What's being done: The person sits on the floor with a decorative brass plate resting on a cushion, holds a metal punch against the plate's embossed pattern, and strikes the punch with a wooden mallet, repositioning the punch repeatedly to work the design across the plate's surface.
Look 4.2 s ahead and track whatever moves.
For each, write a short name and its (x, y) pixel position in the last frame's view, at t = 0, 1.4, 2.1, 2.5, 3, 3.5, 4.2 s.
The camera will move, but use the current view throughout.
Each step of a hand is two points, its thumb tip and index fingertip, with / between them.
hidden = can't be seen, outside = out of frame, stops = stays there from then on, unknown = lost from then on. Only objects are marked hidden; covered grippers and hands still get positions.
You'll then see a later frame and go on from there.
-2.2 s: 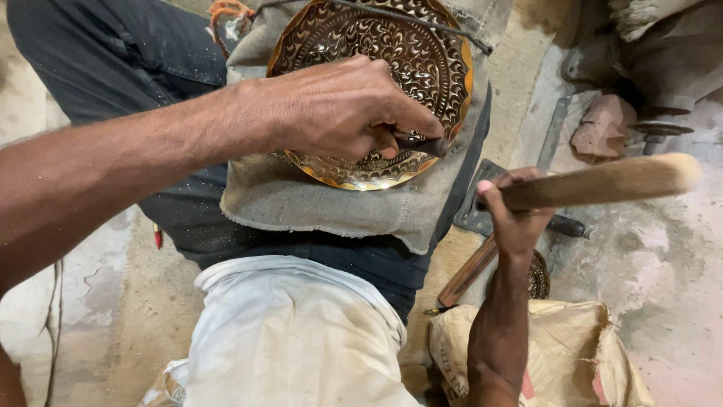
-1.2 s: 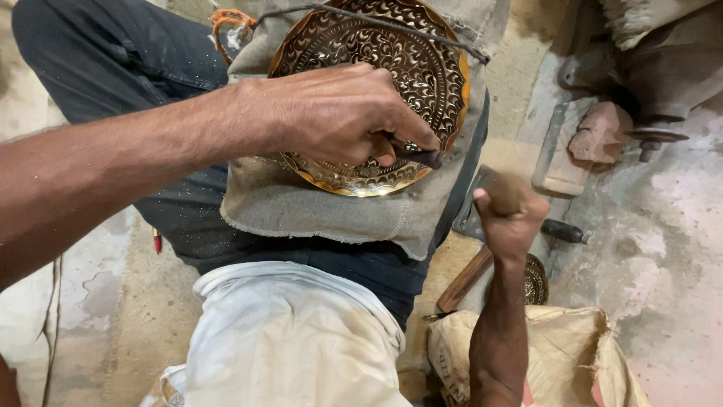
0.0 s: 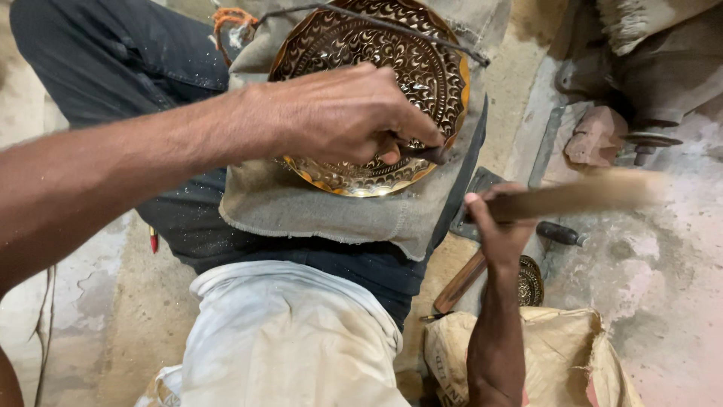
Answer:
wooden mallet stick: (571, 197) (392, 104) (444, 97) (402, 100) (431, 102) (492, 94) (436, 91)
metal punch: (423, 153) (346, 121) (351, 111) (348, 113) (351, 111) (332, 112) (330, 107)
left hand: (398, 154)/(446, 139) (340, 131)/(354, 98) (337, 130)/(351, 94) (340, 126)/(356, 90) (328, 130)/(348, 100) (323, 130)/(336, 91) (324, 126)/(323, 89)
right hand: (476, 194)/(494, 189) (449, 189)/(453, 140) (464, 168)/(482, 116) (453, 176)/(471, 119) (460, 172)/(473, 123) (486, 153)/(500, 95) (461, 154)/(464, 93)

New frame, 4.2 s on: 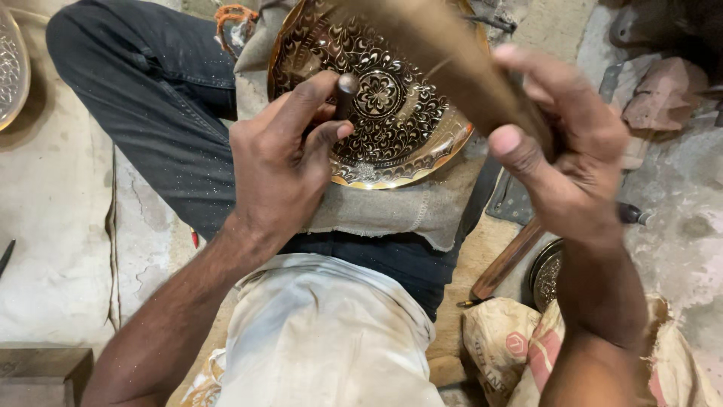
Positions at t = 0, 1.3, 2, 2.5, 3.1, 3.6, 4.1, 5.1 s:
wooden mallet stick: (458, 68) (476, 76) (503, 125) (431, 142) (512, 157) (500, 176) (465, 133) (548, 38)
metal punch: (345, 97) (348, 108) (404, 147) (402, 139) (400, 130) (402, 129) (402, 129) (286, 49)
left hand: (341, 118)/(336, 79) (342, 128)/(346, 86) (355, 141)/(411, 126) (370, 149)/(407, 131) (360, 133)/(399, 110) (358, 131)/(400, 115) (361, 132)/(405, 109) (315, 100)/(306, 33)
right hand: (490, 137)/(492, 66) (505, 132)/(508, 63) (483, 232)/(483, 209) (461, 252)/(469, 214) (493, 244)/(504, 203) (470, 245)/(490, 192) (480, 247)/(496, 197) (475, 90)/(521, 73)

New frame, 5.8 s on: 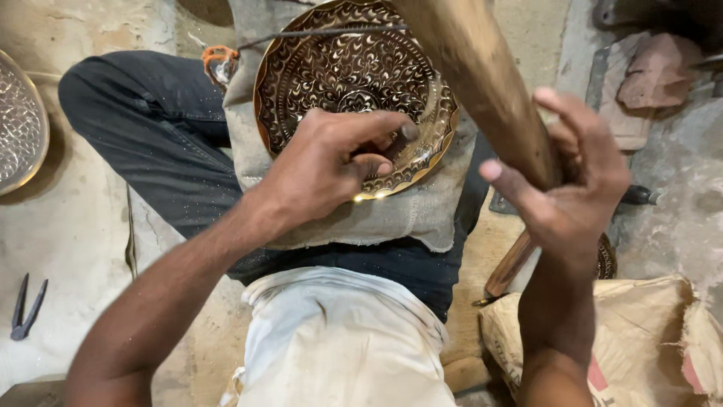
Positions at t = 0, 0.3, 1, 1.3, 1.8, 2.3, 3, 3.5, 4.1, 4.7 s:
wooden mallet stick: (486, 85) (509, 122) (541, 134) (459, 122) (502, 130) (446, 111) (487, 113) (478, 109) (556, 100) (440, 107)
metal punch: (398, 140) (413, 152) (406, 160) (398, 139) (401, 135) (400, 134) (405, 137) (402, 127) (403, 123) (392, 129)
left hand: (391, 162)/(415, 125) (392, 164)/(425, 135) (379, 167)/(414, 143) (388, 161)/(409, 122) (382, 149)/(403, 127) (368, 144)/(409, 112) (372, 144)/(407, 121) (383, 143)/(410, 114) (388, 142)/(408, 103) (385, 138)/(404, 104)
right hand: (488, 169)/(544, 111) (496, 209)/(542, 164) (489, 233)/(524, 192) (481, 221)/(517, 177) (497, 197)/(517, 142) (505, 201)/(531, 154) (507, 205)/(538, 148) (506, 204)/(535, 152) (551, 180)/(596, 130) (507, 184)/(537, 125)

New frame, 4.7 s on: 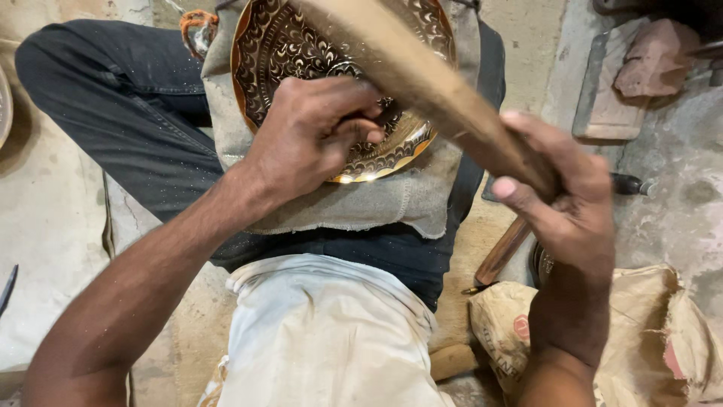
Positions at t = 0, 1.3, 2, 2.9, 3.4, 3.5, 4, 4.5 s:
wooden mallet stick: (435, 90) (502, 92) (458, 79) (449, 73) (513, 85) (435, 81) (426, 75) (450, 77)
metal punch: (384, 113) (377, 96) (382, 97) (377, 98) (381, 96) (377, 105) (381, 103) (385, 101)
left hand: (377, 123)/(397, 86) (377, 120)/(388, 77) (373, 115)/(385, 82) (360, 107)/(382, 86) (359, 109)/(383, 83) (364, 109)/(382, 86) (371, 113)/(389, 82) (370, 114)/(383, 95)
right hand: (503, 173)/(536, 111) (507, 176)/(556, 117) (513, 173)/(540, 115) (509, 151)/(534, 104) (518, 154)/(562, 87) (502, 163)/(529, 96) (505, 160)/(530, 105) (508, 169)/(533, 107)

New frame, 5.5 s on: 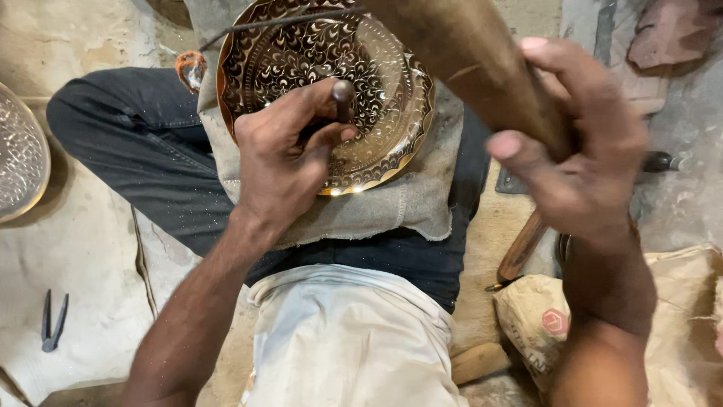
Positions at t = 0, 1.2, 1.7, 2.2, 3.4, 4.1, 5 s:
wooden mallet stick: (474, 62) (364, 67) (442, 56) (450, 63) (332, 78) (348, 70) (369, 82)
metal punch: (343, 102) (338, 108) (340, 96) (345, 96) (325, 125) (327, 114) (332, 116)
left hand: (338, 122)/(344, 87) (335, 114)/(344, 81) (343, 117)/(346, 90) (334, 117)/(348, 88) (322, 138)/(327, 124) (318, 134)/(328, 104) (322, 132)/(330, 108)
right hand: (478, 142)/(501, 74) (468, 140)/(496, 58) (480, 130)/(506, 48) (476, 151)/(477, 88) (436, 157)/(450, 82) (450, 150)/(466, 77) (465, 174)/(483, 108)

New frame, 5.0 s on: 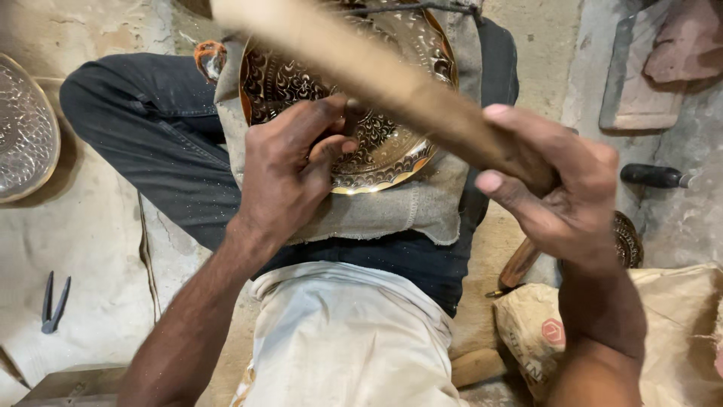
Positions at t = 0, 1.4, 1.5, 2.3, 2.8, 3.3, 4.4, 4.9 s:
wooden mallet stick: (390, 85) (468, 86) (404, 94) (504, 106) (469, 103) (417, 93) (398, 94) (465, 74)
metal punch: (350, 116) (365, 115) (359, 117) (370, 117) (374, 118) (375, 120) (369, 121) (379, 106)
left hand: (339, 132)/(349, 108) (346, 134)/(365, 101) (341, 134)/(366, 100) (348, 136)/(371, 102) (330, 137)/(369, 107) (345, 139)/(370, 107) (336, 131)/(366, 106) (361, 118)/(385, 88)
right hand: (480, 182)/(503, 118) (499, 171)/(525, 101) (481, 178)/(502, 117) (522, 165)/(553, 103) (477, 192)/(504, 122) (489, 198)/(508, 143) (483, 186)/(511, 121) (500, 166)/(557, 111)

